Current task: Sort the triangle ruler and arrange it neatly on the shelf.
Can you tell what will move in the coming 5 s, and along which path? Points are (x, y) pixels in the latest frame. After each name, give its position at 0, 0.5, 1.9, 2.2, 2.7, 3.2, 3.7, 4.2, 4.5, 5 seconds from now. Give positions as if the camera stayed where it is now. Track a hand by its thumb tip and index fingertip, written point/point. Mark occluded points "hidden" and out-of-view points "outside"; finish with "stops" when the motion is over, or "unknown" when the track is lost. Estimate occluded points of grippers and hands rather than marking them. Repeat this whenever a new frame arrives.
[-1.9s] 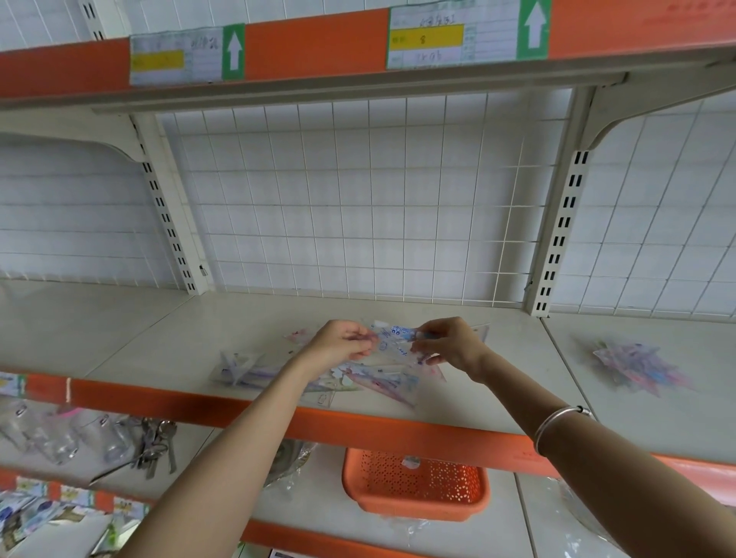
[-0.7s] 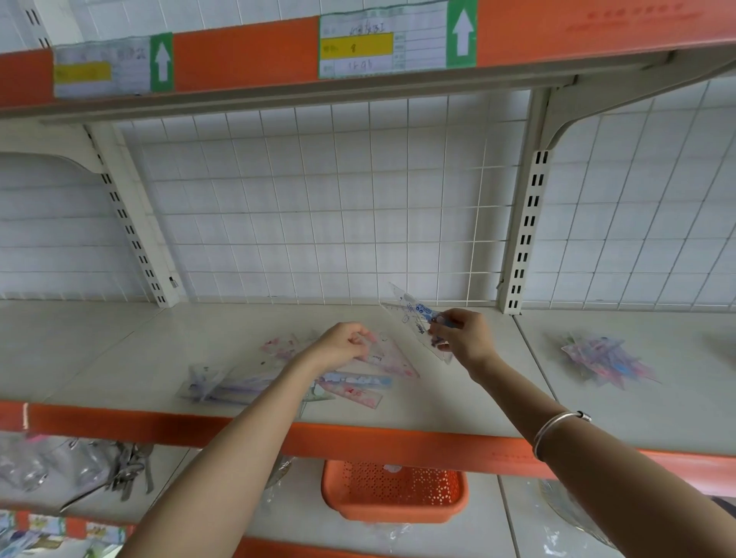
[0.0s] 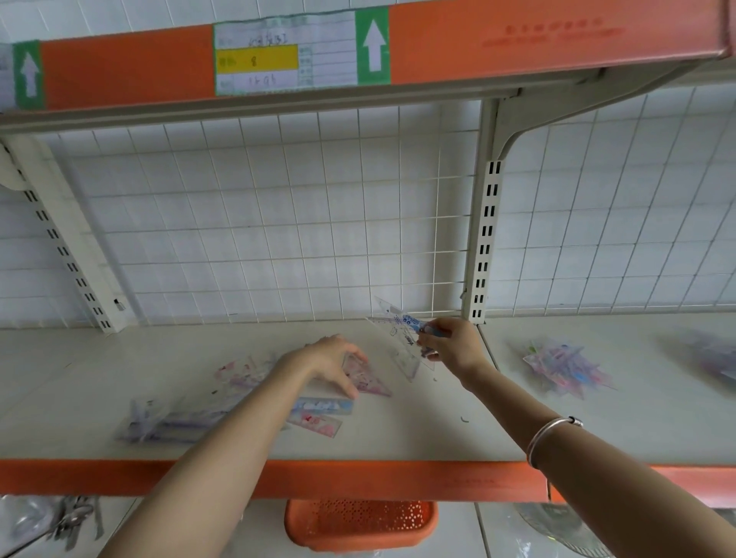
bunch of blue-patterned triangle rulers: (404, 328) (405, 328) (455, 307) (459, 307) (487, 314) (569, 306) (641, 306) (665, 311) (735, 322) outside
pink-patterned triangle rulers: (363, 375) (359, 379) (408, 365) (411, 365) (438, 339) (532, 339) (579, 363) hidden hidden hidden
left hand: (356, 397)/(365, 360) (355, 389)/(347, 366) (417, 362)/(397, 353) (420, 362)/(403, 356) (438, 339)/(433, 325) (529, 345)/(518, 317) (579, 352)/(571, 340) (611, 343)/(598, 331) (650, 341)/(644, 330) (680, 346)/(667, 335)
right hand: (424, 343)/(421, 338) (425, 345)/(422, 340) (471, 322)/(470, 320) (477, 322)/(475, 320) (500, 332)/(498, 328) (590, 330)/(590, 327) (665, 331)/(663, 329) (689, 337)/(690, 333) outside outside

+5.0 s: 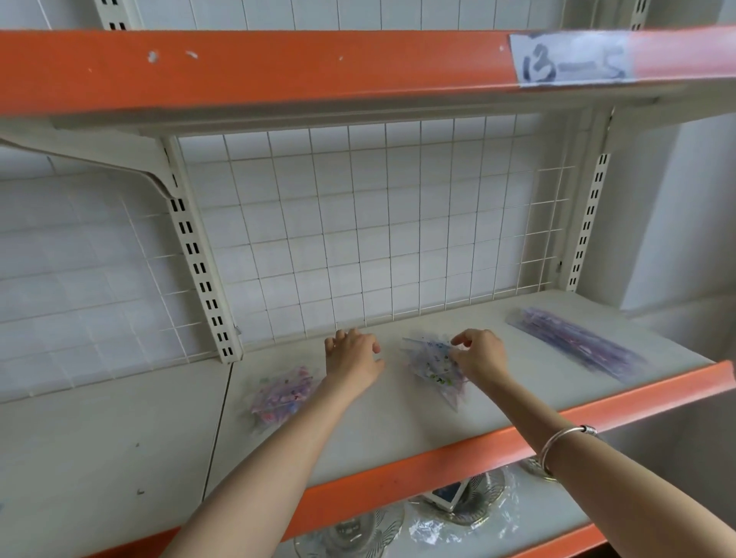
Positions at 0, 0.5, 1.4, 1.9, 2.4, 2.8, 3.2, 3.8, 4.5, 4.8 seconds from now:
left hand: (381, 354)/(378, 344) (331, 362)/(329, 350) outside outside outside outside outside outside outside outside
right hand: (455, 353)/(451, 345) (395, 342)/(394, 334) (29, 448)/(28, 434) outside outside outside outside outside (13, 484)/(6, 449) outside

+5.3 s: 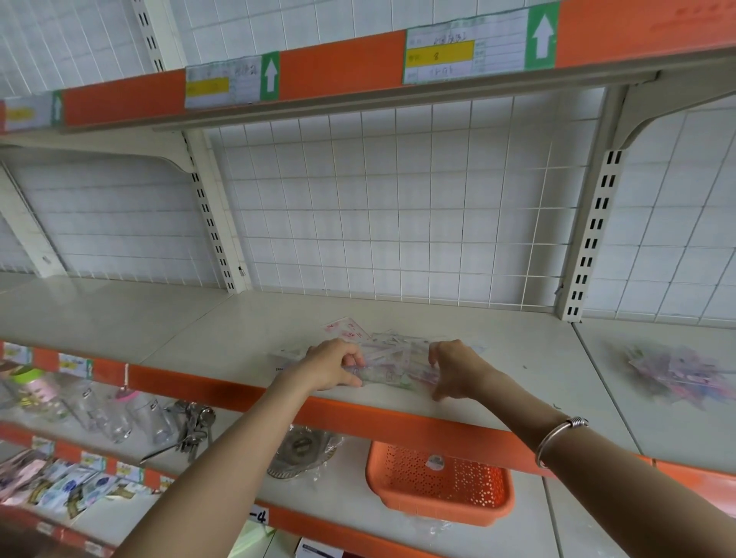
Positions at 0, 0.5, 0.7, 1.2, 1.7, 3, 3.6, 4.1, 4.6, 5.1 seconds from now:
bunch of pink and blue straight rulers: (408, 361) (467, 340) (488, 328) (486, 333) (467, 340) (459, 318) (471, 319) (502, 301) (516, 298) (527, 302)
pale purple straight ruler: (370, 364) (410, 345) (428, 343) (412, 346) (445, 333) hidden hidden hidden hidden hidden
bunch of clear lilac triangle rulers: hidden (407, 378) (407, 378) (407, 378) (407, 378) (403, 368) (405, 356) (446, 349) stops
left hand: (362, 385)/(362, 368) (401, 354)/(404, 357) (419, 349)/(421, 347) (433, 309)/(424, 302) (440, 309)/(444, 298) (399, 384)/(395, 350) (398, 374)/(388, 351) (435, 357)/(441, 341) (444, 364)/(443, 345) (449, 362)/(436, 345)
right hand: (438, 393)/(438, 367) (489, 360)/(486, 348) (505, 349)/(494, 334) (469, 321)/(466, 315) (456, 328)/(451, 329) (476, 326)/(466, 326) (486, 328)/(478, 328) (511, 315)/(503, 318) (523, 319)/(516, 325) (532, 323)/(529, 332)

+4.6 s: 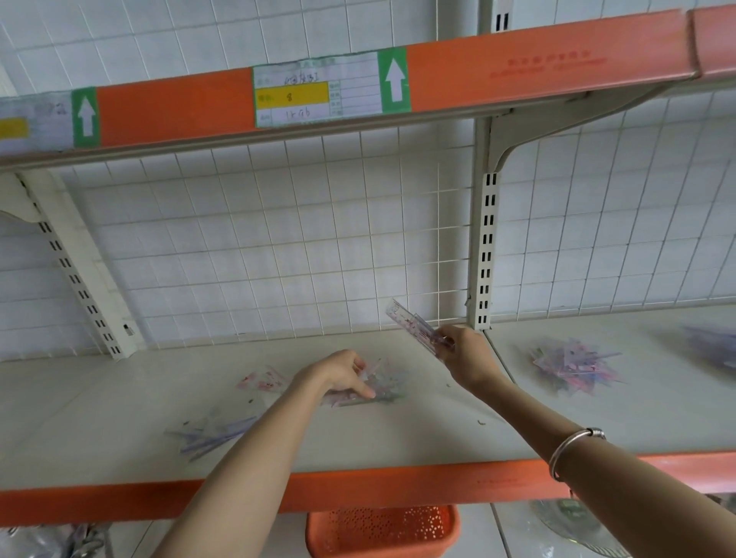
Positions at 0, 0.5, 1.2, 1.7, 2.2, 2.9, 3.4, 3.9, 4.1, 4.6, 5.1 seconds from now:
bunch of pink and blue straight rulers: (423, 331) (435, 335) (594, 312) outside outside outside stops
bunch of clear lilac triangle rulers: (375, 383) (370, 385) (490, 337) (693, 308) outside outside outside outside outside outside outside
left hand: (371, 399)/(368, 378) (375, 397)/(360, 381) (481, 342)/(494, 320) (663, 320)/(678, 305) outside outside outside outside outside outside outside
right hand: (438, 340)/(433, 348) (447, 342)/(445, 353) (562, 324)/(551, 321) outside outside outside outside outside outside outside outside

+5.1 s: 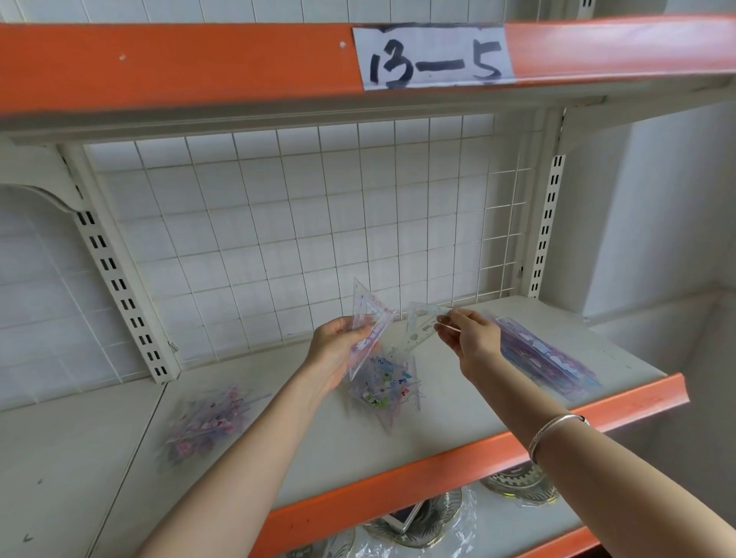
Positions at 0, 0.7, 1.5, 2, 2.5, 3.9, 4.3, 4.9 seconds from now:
bunch of clear lilac triangle rulers: (368, 324) (389, 327) (377, 320) (366, 329) (384, 367) (379, 339) (372, 346) (380, 378)
green-patterned clear triangle ruler: (424, 324) (444, 357) (437, 349) (456, 351) (452, 356) (439, 363) (451, 357) (444, 360)
light blue clear triangle ruler: hidden hidden hidden hidden hidden (400, 331) (416, 316) (411, 316)
left hand: (372, 334)/(373, 323) (389, 331)/(396, 323) (376, 327)/(377, 316) (364, 341)/(355, 335) (381, 374)/(368, 362) (381, 341)/(383, 334) (370, 351)/(376, 344) (372, 367)/(362, 354)
right hand: (452, 315)/(450, 316) (438, 323)/(430, 322) (418, 317)/(421, 322) (452, 315)/(450, 317) (449, 322)/(447, 321) (412, 327)/(414, 331) (438, 321)/(437, 322) (432, 322)/(433, 323)

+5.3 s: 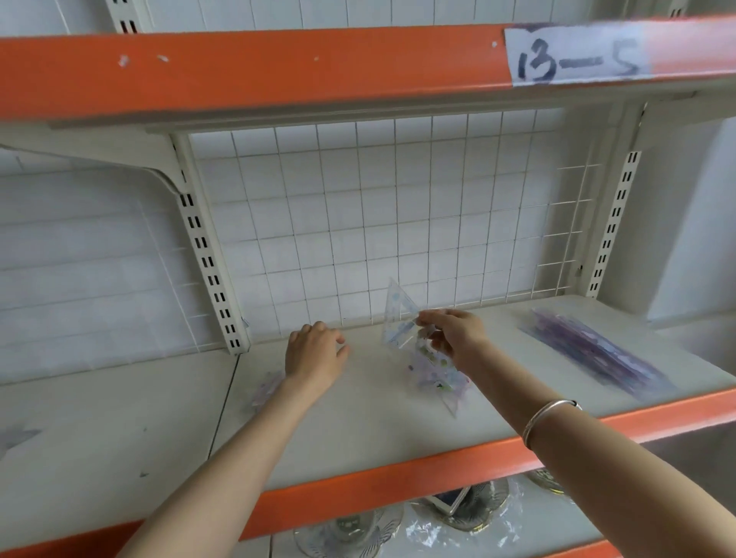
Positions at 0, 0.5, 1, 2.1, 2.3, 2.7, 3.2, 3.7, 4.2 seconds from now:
green-patterned clear triangle ruler: (434, 358) (324, 379) (298, 347) (280, 376) stops
light blue clear triangle ruler: (400, 315) (271, 359) (276, 387) hidden hidden hidden hidden hidden hidden
clear purple-edged triangle ruler: hidden outside outside outside outside outside outside (30, 452) (11, 475)
left hand: (345, 338)/(342, 334) (219, 362)/(220, 359) (205, 366)/(208, 361) (117, 402)/(127, 395) (60, 414)/(70, 404) outside outside outside outside
right hand: (419, 322)/(419, 321) (292, 358)/(291, 356) (295, 330)/(279, 334) (194, 388)/(194, 389) (143, 398)/(144, 398) (44, 432)/(45, 430) outside outside/(1, 434) outside

